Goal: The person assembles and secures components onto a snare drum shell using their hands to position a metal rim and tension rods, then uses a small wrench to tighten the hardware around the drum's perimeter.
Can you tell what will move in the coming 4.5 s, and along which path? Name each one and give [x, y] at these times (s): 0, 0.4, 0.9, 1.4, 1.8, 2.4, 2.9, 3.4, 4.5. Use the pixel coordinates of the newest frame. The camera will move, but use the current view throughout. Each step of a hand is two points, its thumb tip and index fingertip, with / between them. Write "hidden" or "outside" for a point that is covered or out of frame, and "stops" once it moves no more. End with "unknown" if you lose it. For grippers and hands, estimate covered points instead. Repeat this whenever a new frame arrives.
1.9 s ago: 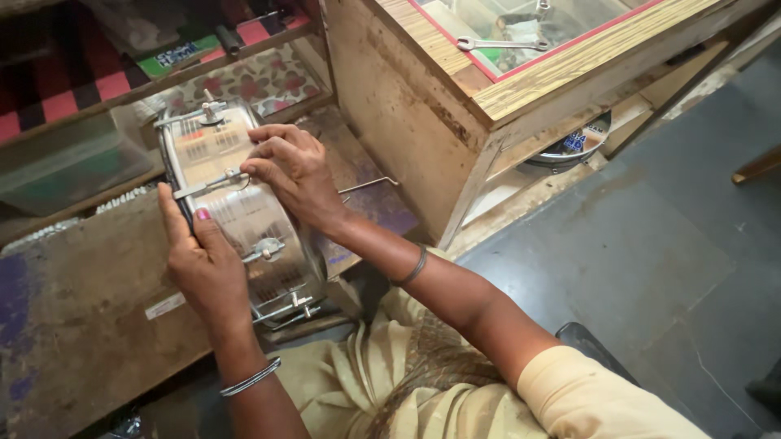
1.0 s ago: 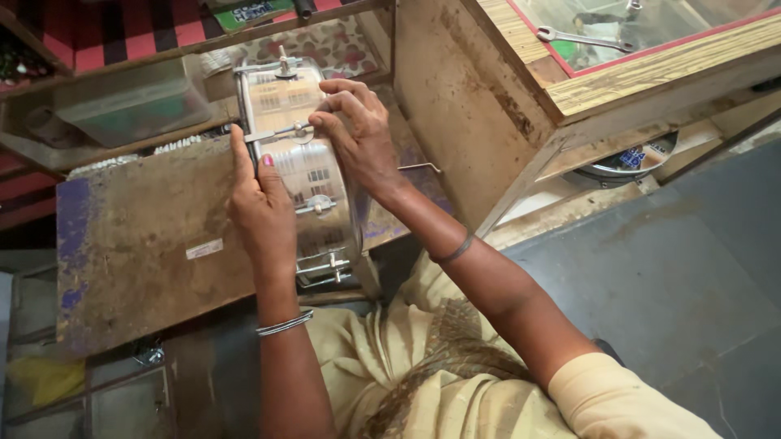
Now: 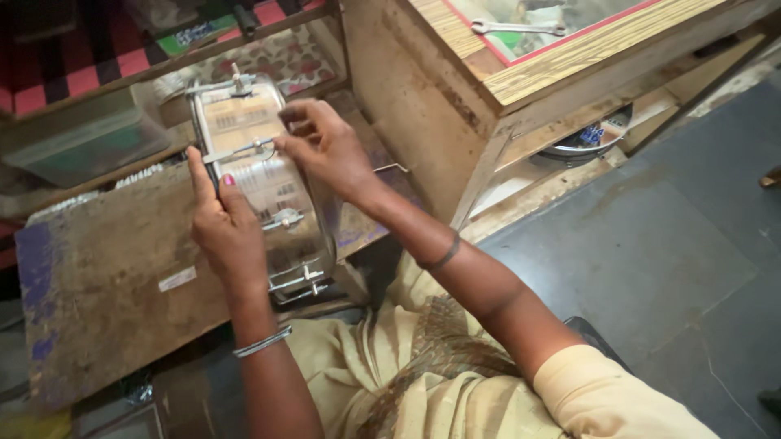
left hand: [226, 182]/[188, 149] [227, 185]/[186, 153] [228, 185]/[189, 158] [228, 190]/[183, 157] [234, 197]/[195, 164] [237, 205]/[197, 175] [241, 211]/[205, 180] [235, 212]/[196, 181] [241, 209]/[191, 181]
right hand: [279, 139]/[285, 113] [279, 149]/[279, 127] [278, 149]/[283, 136] [281, 156]/[280, 135] [286, 157]/[289, 130] [281, 172]/[279, 157] [279, 173]/[282, 145] [281, 177]/[285, 149] [283, 176]/[282, 162]

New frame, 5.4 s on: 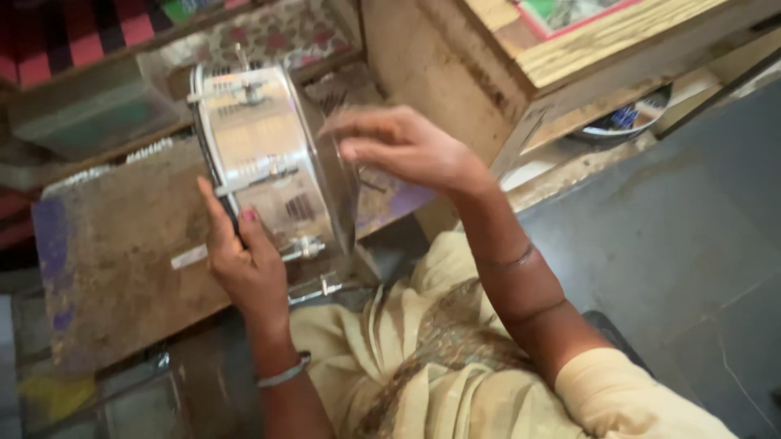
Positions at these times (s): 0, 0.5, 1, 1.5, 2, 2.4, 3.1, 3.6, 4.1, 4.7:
steel drum with tension rods: [273, 180] [275, 181] [280, 179] [289, 187] [281, 182] [282, 180] [274, 187] [267, 184] [268, 186] [262, 183]
left hand: [245, 212]/[200, 180] [249, 209]/[205, 177] [249, 206]/[203, 176] [257, 211]/[213, 181] [254, 210]/[207, 180] [256, 210]/[209, 180] [244, 207]/[193, 177] [241, 195]/[191, 167] [238, 193]/[186, 167] [232, 203]/[198, 184]
right hand: [360, 149]/[328, 114] [304, 174]/[296, 154] [301, 168]/[299, 150] [434, 9]/outside [299, 188]/[291, 161] [294, 175]/[298, 160] [527, 80]/[518, 41] [502, 118]/[503, 78] [316, 177]/[309, 137] [282, 176]/[280, 149]

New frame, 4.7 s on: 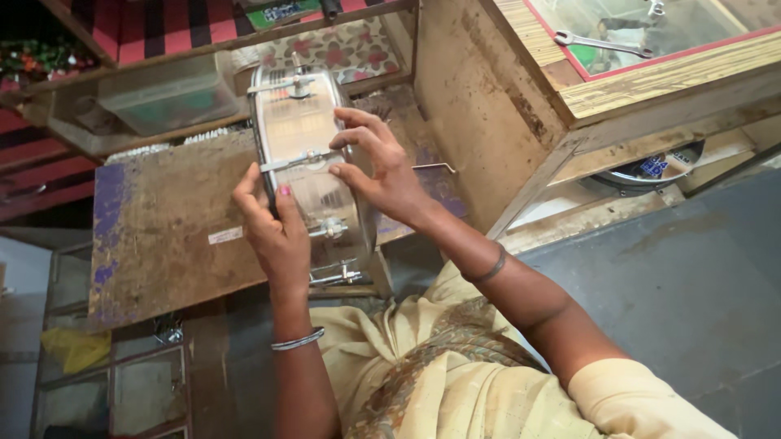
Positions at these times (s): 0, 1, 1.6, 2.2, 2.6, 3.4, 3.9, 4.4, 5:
steel drum with tension rods: [314, 173] [323, 174] [325, 178] [327, 181] [333, 187] [334, 188] [333, 195] [339, 194] [332, 189]
left hand: [284, 188]/[256, 166] [288, 195]/[259, 175] [290, 202]/[263, 181] [290, 209]/[264, 189] [295, 217]/[268, 195] [297, 220]/[272, 198] [302, 224]/[275, 201] [309, 222]/[284, 198] [292, 224]/[266, 204]
right hand: [334, 170]/[336, 144] [336, 181]/[344, 151] [334, 172]/[337, 159] [333, 187]/[341, 169] [346, 193]/[348, 169] [342, 197]/[347, 179] [348, 201]/[348, 184] [352, 189]/[352, 174] [341, 200]/[341, 185]

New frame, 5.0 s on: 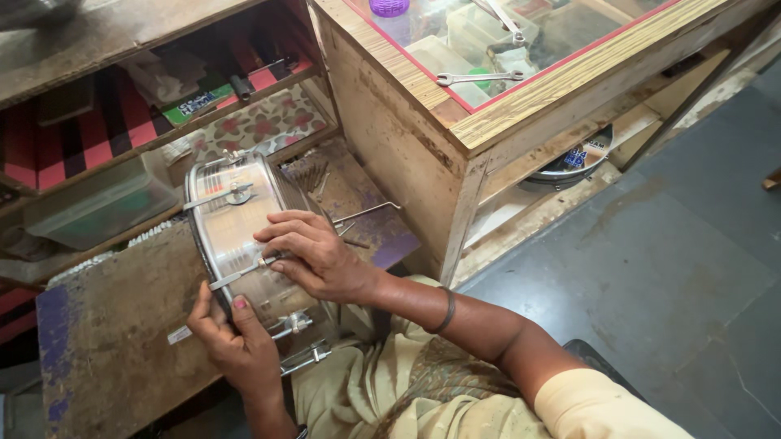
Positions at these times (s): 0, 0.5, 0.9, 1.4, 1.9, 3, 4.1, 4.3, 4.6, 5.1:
right hand: [274, 268]/[269, 254] [270, 263]/[269, 247] [270, 269]/[269, 249] [268, 270]/[263, 250] [405, 113]/[346, 63] [267, 280]/[259, 245] [271, 274]/[266, 254] [271, 276]/[268, 255] [271, 272]/[264, 256] [267, 273]/[262, 254]

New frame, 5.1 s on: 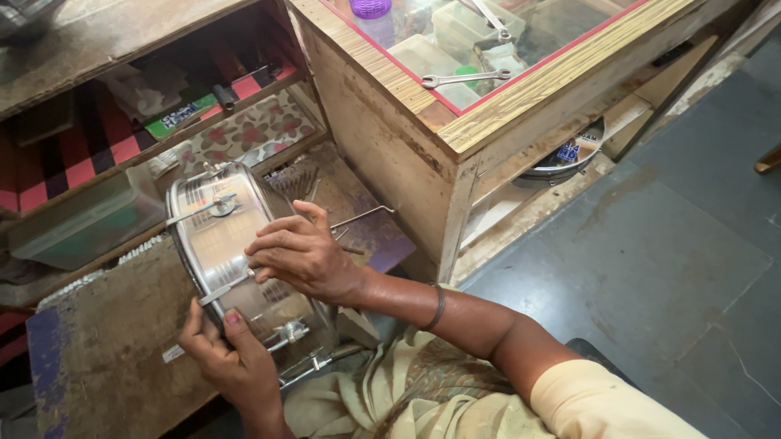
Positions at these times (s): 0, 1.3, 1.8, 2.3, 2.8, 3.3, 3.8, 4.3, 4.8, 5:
left hand: [228, 314]/[197, 302] [214, 307]/[172, 288] [216, 305]/[174, 286] [216, 305]/[171, 288] [216, 303]/[172, 285] [216, 294]/[176, 276] [214, 296]/[176, 278] [228, 283]/[185, 263] [239, 302]/[206, 282] [233, 311]/[198, 294]
right hand: [258, 282]/[252, 262] [480, 25]/[468, 9] [304, 325]/[293, 307] [300, 326]/[290, 312] [296, 322]/[290, 309] [295, 324]/[286, 308] [289, 324]/[282, 311] [298, 310]/[289, 285] [270, 263]/[267, 245] [267, 271]/[259, 258]

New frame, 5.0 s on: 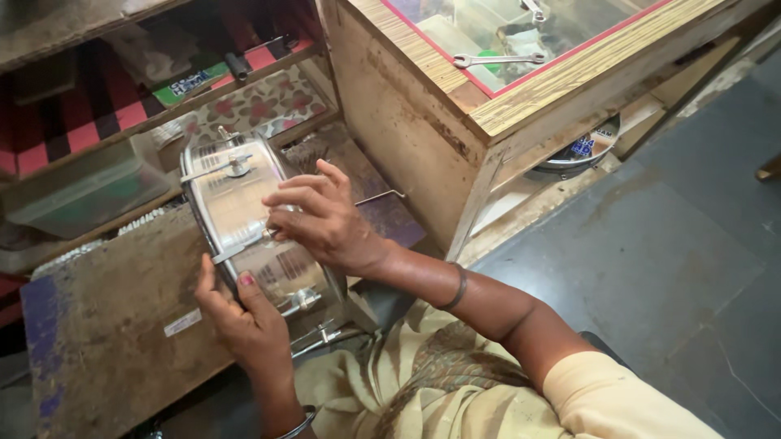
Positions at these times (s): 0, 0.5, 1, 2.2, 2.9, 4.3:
steel drum with tension rods: [264, 241] [270, 231] [275, 254] [268, 257] [266, 254] [262, 254]
left hand: [243, 276]/[206, 257] [244, 264]/[209, 245] [219, 207]/[170, 184] [228, 257]/[211, 245] [231, 256]/[213, 243] [236, 267]/[232, 258]
right hand: [280, 238]/[273, 223] [281, 226]/[276, 204] [295, 279]/[286, 260] [268, 232]/[268, 220] [264, 238]/[264, 217] [268, 249]/[267, 234]

